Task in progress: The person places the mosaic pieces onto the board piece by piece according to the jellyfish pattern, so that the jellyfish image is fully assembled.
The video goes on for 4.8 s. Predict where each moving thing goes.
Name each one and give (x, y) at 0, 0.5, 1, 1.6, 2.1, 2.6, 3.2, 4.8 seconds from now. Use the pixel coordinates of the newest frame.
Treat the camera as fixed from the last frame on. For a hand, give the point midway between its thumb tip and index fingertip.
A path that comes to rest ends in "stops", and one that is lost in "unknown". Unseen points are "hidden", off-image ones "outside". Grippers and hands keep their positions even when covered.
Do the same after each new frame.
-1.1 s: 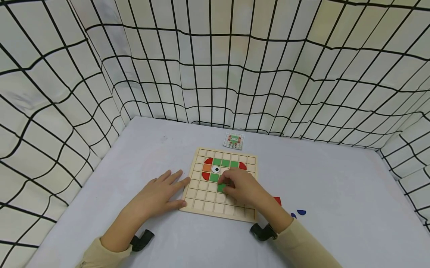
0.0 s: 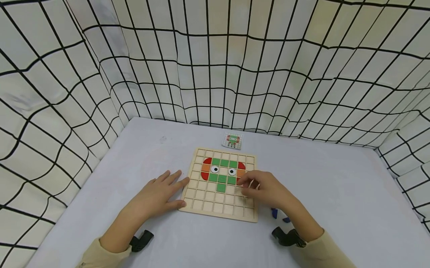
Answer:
red quarter-circle tile: (276, 200) (276, 200) (276, 199) (275, 200) (275, 187) (266, 181) (255, 178) (239, 182)
right hand: (232, 188) (256, 187) (265, 198) (265, 201) (267, 193) (259, 185) (243, 179) (228, 182)

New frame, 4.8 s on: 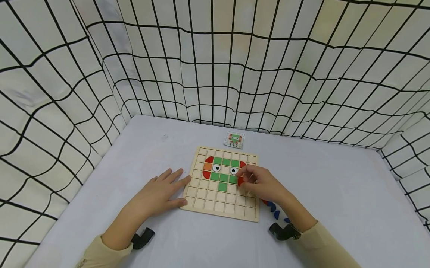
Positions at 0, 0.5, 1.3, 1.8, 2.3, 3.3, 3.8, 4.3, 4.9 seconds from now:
red quarter-circle tile: (241, 181) (236, 185) (232, 187) stops
red quarter-circle tile: (265, 202) (265, 202) hidden hidden hidden (265, 197) (264, 197) (264, 184) (257, 182)
right hand: (230, 182) (228, 185) (224, 187) (222, 187) (222, 188) (254, 197) (254, 198) (251, 187) (246, 181)

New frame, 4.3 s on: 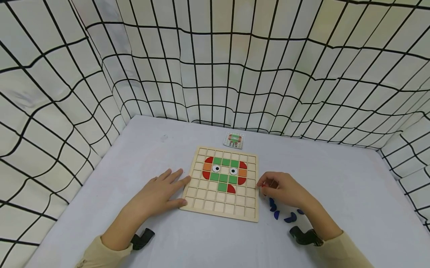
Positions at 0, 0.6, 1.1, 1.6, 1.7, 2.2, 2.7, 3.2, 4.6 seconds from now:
red quarter-circle tile: (263, 185) (257, 182) (248, 179) (240, 179) (237, 178) (223, 179) (213, 182) (210, 187) (213, 186)
right hand: (251, 188) (245, 181) (238, 178) (229, 177) (227, 176) (215, 177) (204, 184) (201, 187) (247, 177)

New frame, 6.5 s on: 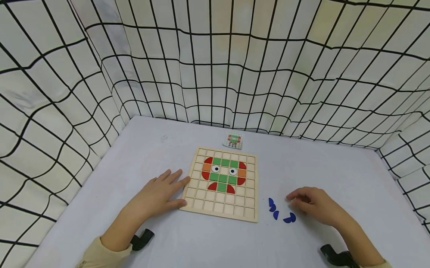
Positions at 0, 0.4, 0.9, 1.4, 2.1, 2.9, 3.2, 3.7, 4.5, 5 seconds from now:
blue semicircle tile: (294, 202) (282, 187) (262, 190) (242, 194) (229, 199) (227, 196) (229, 196) stops
right hand: (280, 201) (270, 186) (249, 191) (231, 196) (220, 200) (220, 198) (221, 198) (225, 195) (228, 199) (244, 189)

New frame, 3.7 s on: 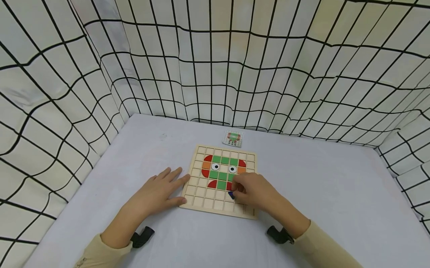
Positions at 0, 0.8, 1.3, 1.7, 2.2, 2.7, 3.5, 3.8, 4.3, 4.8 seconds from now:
blue semicircle tile: (270, 200) (270, 200) (270, 200) (270, 200) (270, 200) (268, 199) (263, 183) stops
blue semicircle tile: (272, 206) (272, 206) (272, 206) (272, 206) (272, 206) (270, 203) (267, 186) stops
blue semicircle tile: (275, 213) (275, 213) (275, 213) (275, 213) (275, 213) (268, 207) (264, 192) stops
blue semicircle tile: (292, 214) (292, 214) (292, 214) (292, 214) (292, 212) (284, 203) (272, 191) (271, 191) (270, 190) (266, 183)
right hand: (225, 193) (228, 197) (243, 187) (265, 186) (272, 207) (255, 202) (263, 192) (262, 193) (262, 192) (256, 185)

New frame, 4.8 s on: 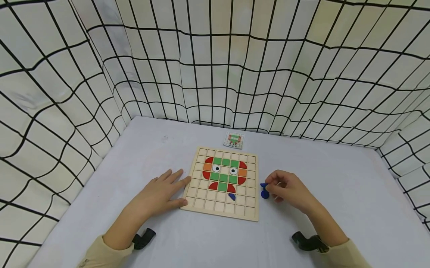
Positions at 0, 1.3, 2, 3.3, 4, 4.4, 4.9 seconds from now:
blue semicircle tile: (267, 185) (233, 202) (231, 203) hidden (231, 207) stops
right hand: (257, 186) (226, 203) (224, 203) (221, 204) (251, 179) (257, 177) (255, 186)

